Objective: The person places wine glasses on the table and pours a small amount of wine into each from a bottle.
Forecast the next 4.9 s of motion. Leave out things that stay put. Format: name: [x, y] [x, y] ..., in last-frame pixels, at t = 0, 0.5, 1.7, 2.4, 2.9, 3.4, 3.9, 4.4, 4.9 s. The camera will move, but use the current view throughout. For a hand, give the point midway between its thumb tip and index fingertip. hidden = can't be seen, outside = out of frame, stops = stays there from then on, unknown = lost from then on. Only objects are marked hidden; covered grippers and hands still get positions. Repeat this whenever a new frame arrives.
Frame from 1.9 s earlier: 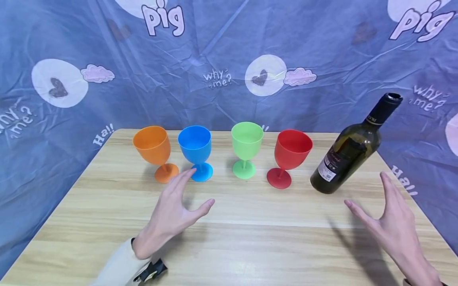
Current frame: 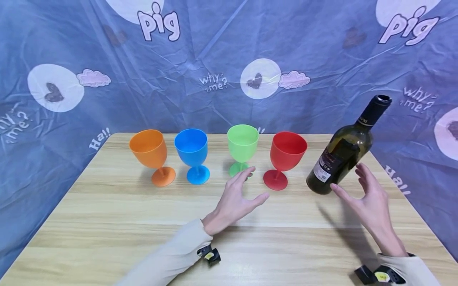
red plastic goblet: [285, 157] [285, 157] [287, 157] [291, 161] [289, 167] [284, 167] [280, 176] [259, 185] [240, 189]
dark glass wine bottle: [343, 151] [343, 151] [346, 150] [346, 150] [346, 150] [344, 154] [343, 160] [347, 162] [337, 165]
left hand: [267, 181] [277, 171] [290, 156] [294, 158] [293, 165] [288, 166] [286, 174] [266, 183] [246, 188]
right hand: [354, 174] [353, 168] [348, 156] [348, 151] [347, 148] [342, 152] [339, 160] [342, 162] [332, 166]

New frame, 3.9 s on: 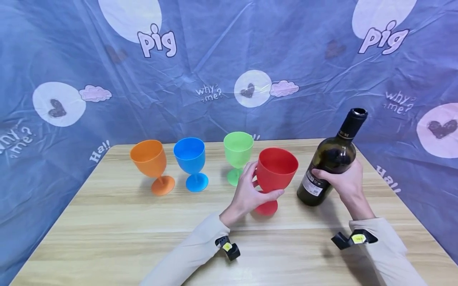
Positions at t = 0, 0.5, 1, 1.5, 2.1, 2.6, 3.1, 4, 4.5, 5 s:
red plastic goblet: [273, 177] [254, 187] [236, 191] [233, 192] stops
dark glass wine bottle: [331, 160] [335, 161] [325, 165] [312, 166] [310, 170] [310, 175] [310, 177] [317, 176] stops
left hand: [279, 175] [260, 185] [242, 190] [238, 193] stops
right hand: [328, 161] [331, 162] [322, 166] [311, 167] [314, 171] [308, 175] [305, 175] [308, 172] stops

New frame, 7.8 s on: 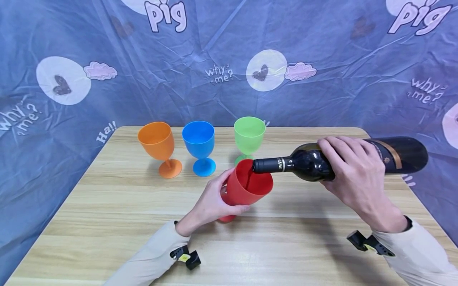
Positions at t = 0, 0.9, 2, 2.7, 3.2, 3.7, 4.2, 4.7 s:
red plastic goblet: [245, 187] [245, 187] [246, 189] [253, 199] [254, 195] [250, 189] [242, 182] [249, 178]
dark glass wine bottle: [340, 160] [340, 160] [337, 160] [320, 168] [310, 170] [323, 176] [329, 178] [334, 177]
left hand: [250, 188] [250, 189] [251, 190] [259, 198] [260, 193] [256, 186] [250, 181] [256, 177]
right hand: [327, 154] [327, 154] [325, 154] [315, 168] [312, 173] [320, 176] [327, 177] [336, 180]

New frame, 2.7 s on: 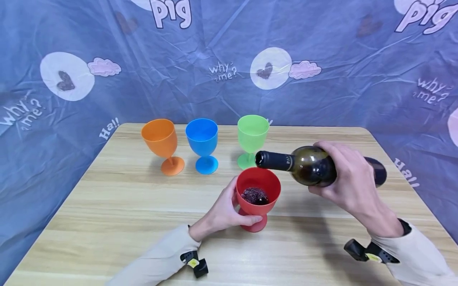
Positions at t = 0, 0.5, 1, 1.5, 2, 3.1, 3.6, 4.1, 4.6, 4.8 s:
red plastic goblet: [257, 197] [258, 193] [254, 187] [247, 181] [254, 176] [281, 159] [288, 156] [294, 152] [302, 148] [302, 148]
dark glass wine bottle: [325, 168] [314, 170] [328, 175] [334, 177] [338, 177] [363, 179] [367, 179] stops
left hand: [263, 197] [264, 191] [261, 185] [254, 179] [260, 175] [285, 157] [292, 153] [298, 149] [307, 146] [308, 144]
right hand: [320, 167] [317, 172] [324, 175] [331, 177] [340, 179] [362, 183] [366, 183] stops

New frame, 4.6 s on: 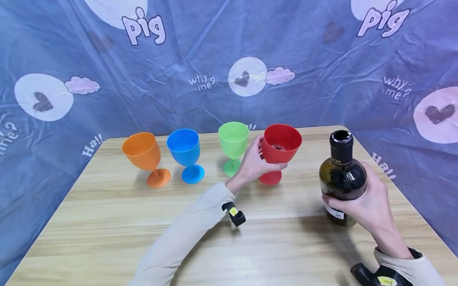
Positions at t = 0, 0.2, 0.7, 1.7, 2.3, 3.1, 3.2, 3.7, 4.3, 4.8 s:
left hand: [284, 149] [285, 147] [284, 143] [284, 141] [281, 144] [264, 159] [260, 162] [237, 162] [236, 147] [239, 144]

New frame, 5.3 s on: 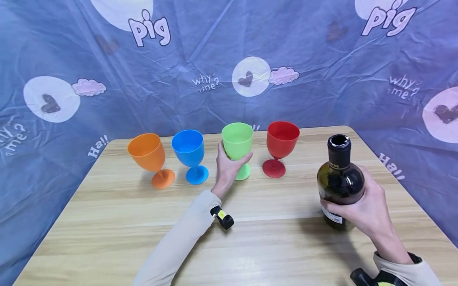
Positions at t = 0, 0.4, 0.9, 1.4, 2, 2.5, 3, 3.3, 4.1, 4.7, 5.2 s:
dark glass wine bottle: [341, 183] [336, 182] [326, 178] [320, 175] [312, 172] [318, 171] [321, 169] [323, 168] [327, 166] stops
green plastic goblet: [238, 148] [238, 150] [238, 157] [236, 166] [233, 180] [232, 189] [233, 192] [233, 192] [235, 194] stops
left hand: [244, 145] [244, 147] [244, 154] [243, 164] [241, 179] [240, 190] [240, 193] [241, 195] [243, 195] stops
right hand: [339, 187] [335, 186] [326, 181] [320, 178] [315, 173] [315, 169] [315, 166] [315, 162] stops

